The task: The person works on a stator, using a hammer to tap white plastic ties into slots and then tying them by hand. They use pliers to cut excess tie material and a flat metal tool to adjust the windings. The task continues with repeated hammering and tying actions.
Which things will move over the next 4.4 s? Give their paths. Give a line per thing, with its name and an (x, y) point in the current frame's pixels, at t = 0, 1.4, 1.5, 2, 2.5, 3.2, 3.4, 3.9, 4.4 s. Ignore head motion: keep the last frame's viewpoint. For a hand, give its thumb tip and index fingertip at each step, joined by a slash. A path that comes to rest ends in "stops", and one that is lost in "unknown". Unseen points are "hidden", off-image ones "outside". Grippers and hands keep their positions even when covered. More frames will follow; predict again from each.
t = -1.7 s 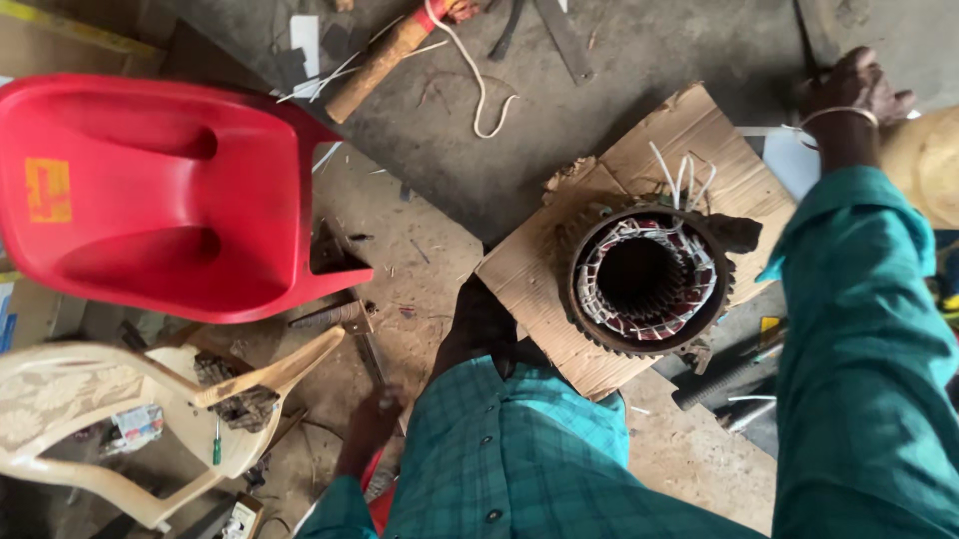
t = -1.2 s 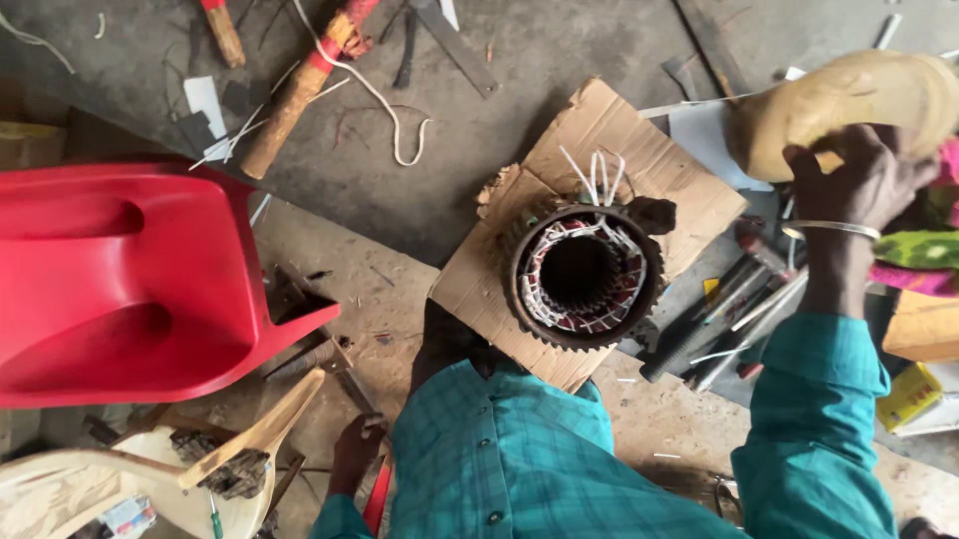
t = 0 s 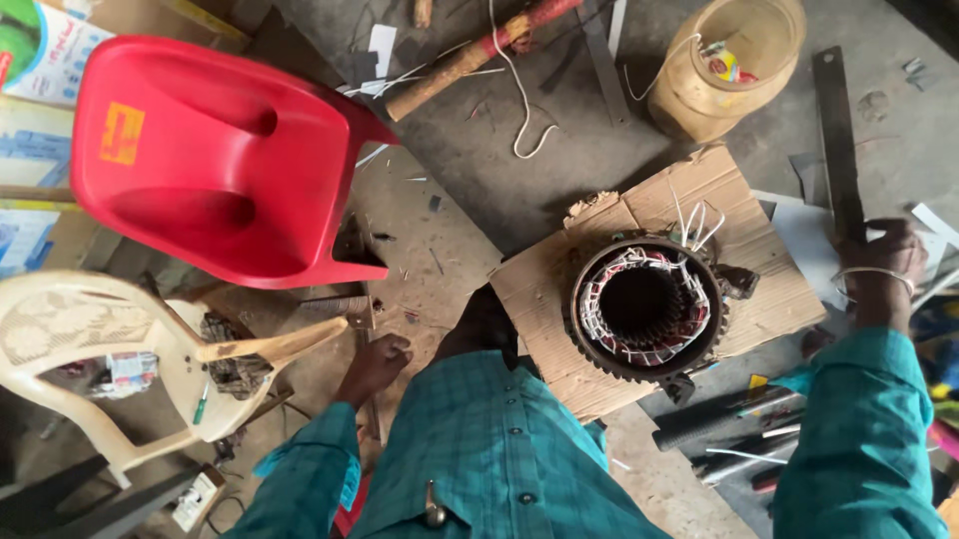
long flat metal blade: (839, 157) (590, 458) (604, 453) (616, 469) (630, 466) (590, 493) (593, 491) (576, 495) (578, 497)
white insulation strip: (381, 54) (381, 54) (367, 1) outside outside (604, 288) (612, 289) (649, 254) (608, 248)
left hand: (413, 354)/(407, 343) outside outside outside outside (561, 282)/(579, 275) (572, 288)/(604, 280) (610, 271)/(640, 252) (596, 266)/(612, 264)
right hand: (831, 232)/(865, 221) (681, 427)/(678, 424) (667, 462)/(663, 458) (637, 515)/(634, 504) (653, 526)/(651, 508) outside outside outside outside

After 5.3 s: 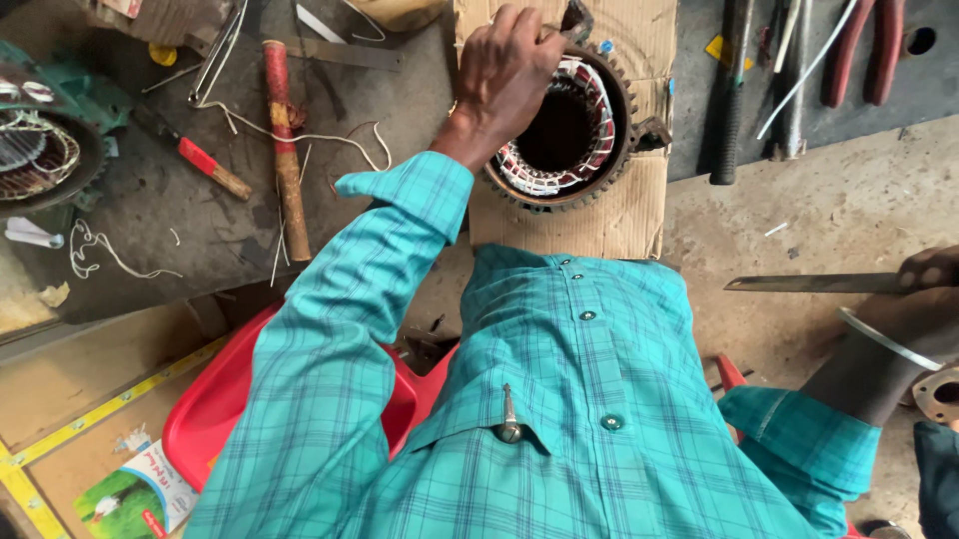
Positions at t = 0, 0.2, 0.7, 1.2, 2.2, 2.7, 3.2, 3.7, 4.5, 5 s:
long flat metal blade: (857, 283) (862, 281) (877, 122) (841, 126) (735, 12) (672, 18) (687, 19) outside outside outside
white insulation strip: (580, 74) (581, 65) (580, 70) (579, 75) (592, 77) (596, 67) (599, 60) (616, 42) stops
left hand: (541, 41)/(544, 43) (551, 41)/(557, 47) (534, 59)/(571, 60) (554, 53)/(552, 53) (544, 68)/(549, 62) (556, 63)/(551, 65) (558, 68)/(553, 43) (572, 71)/outside (565, 62)/(559, 6) (570, 52)/outside
right hand: outside/(938, 290) outside/(934, 269) outside outside/(950, 153) outside (822, 9)/outside outside/(612, 10) outside outside (531, 8)/(551, 31)

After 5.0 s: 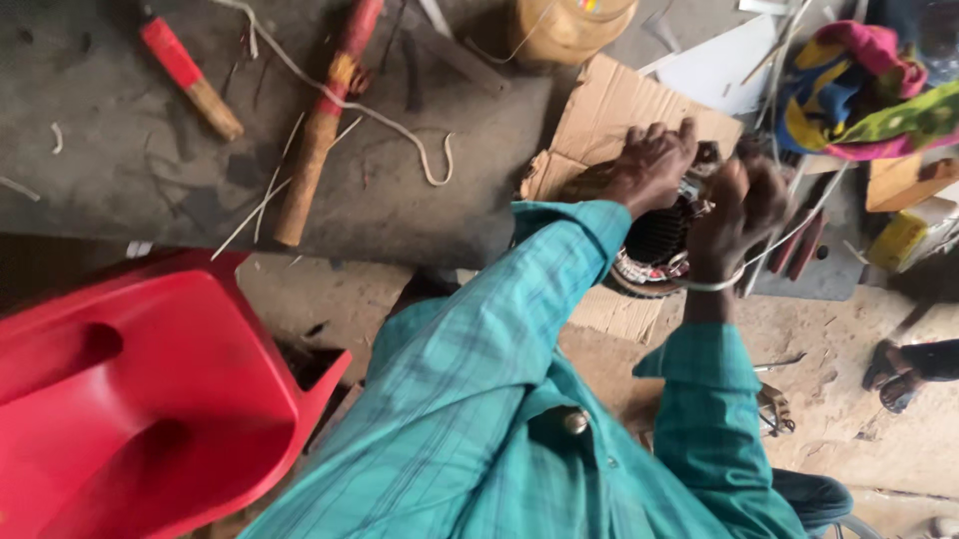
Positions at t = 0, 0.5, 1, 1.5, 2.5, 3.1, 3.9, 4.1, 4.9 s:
long flat metal blade: (817, 195) (853, 210) (830, 316) (813, 339) hidden (786, 354) (774, 388) (770, 359) (742, 334)
white insulation strip: (707, 200) (712, 198) (700, 237) (699, 231) hidden hidden (656, 277) (636, 278) (631, 285)
left hand: (657, 180)/(683, 121) (671, 176)/(710, 154) (672, 224)/(689, 206) (670, 216)/(677, 206) (670, 235)/(666, 244) (665, 269)/(674, 278) (648, 261)/(683, 252) (629, 249)/(641, 265) (606, 292)/(640, 257)
right hand: (733, 165)/(726, 186) (821, 163)/(810, 192) (856, 295)/(823, 299) (828, 299)/(791, 294) (776, 271)/(763, 245) (879, 410)/(837, 403) (852, 420)/(805, 398) (826, 372)/(777, 357) (766, 324)/(753, 322)

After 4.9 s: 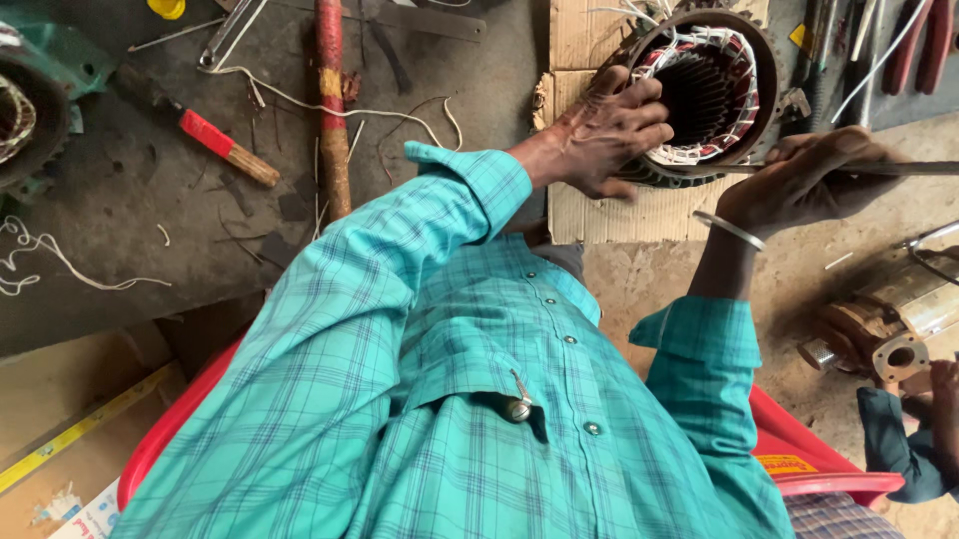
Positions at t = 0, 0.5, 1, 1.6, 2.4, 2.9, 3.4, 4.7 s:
long flat metal blade: (824, 168) (821, 181) (825, 152) (865, 189) (931, 220) (939, 150) (876, 17) outside
white insulation strip: (662, 162) (660, 159) (673, 149) (661, 139) (671, 104) (661, 100) (645, 91) (632, 74)
left hand: (636, 180)/(664, 124) (613, 146)/(641, 131) (632, 137)/(667, 102) (624, 171)/(634, 139) (650, 55)/(643, 57) (669, 66)/(645, 62) (659, 104)/(636, 106) (614, 63)/(614, 57)
right hand: (853, 141)/(839, 146) (902, 141)/(870, 148) (890, 97)/(855, 116) (878, 148)/(853, 161) outside/(943, 185) (921, 90)/(922, 86) (734, 19)/(773, 30) outside

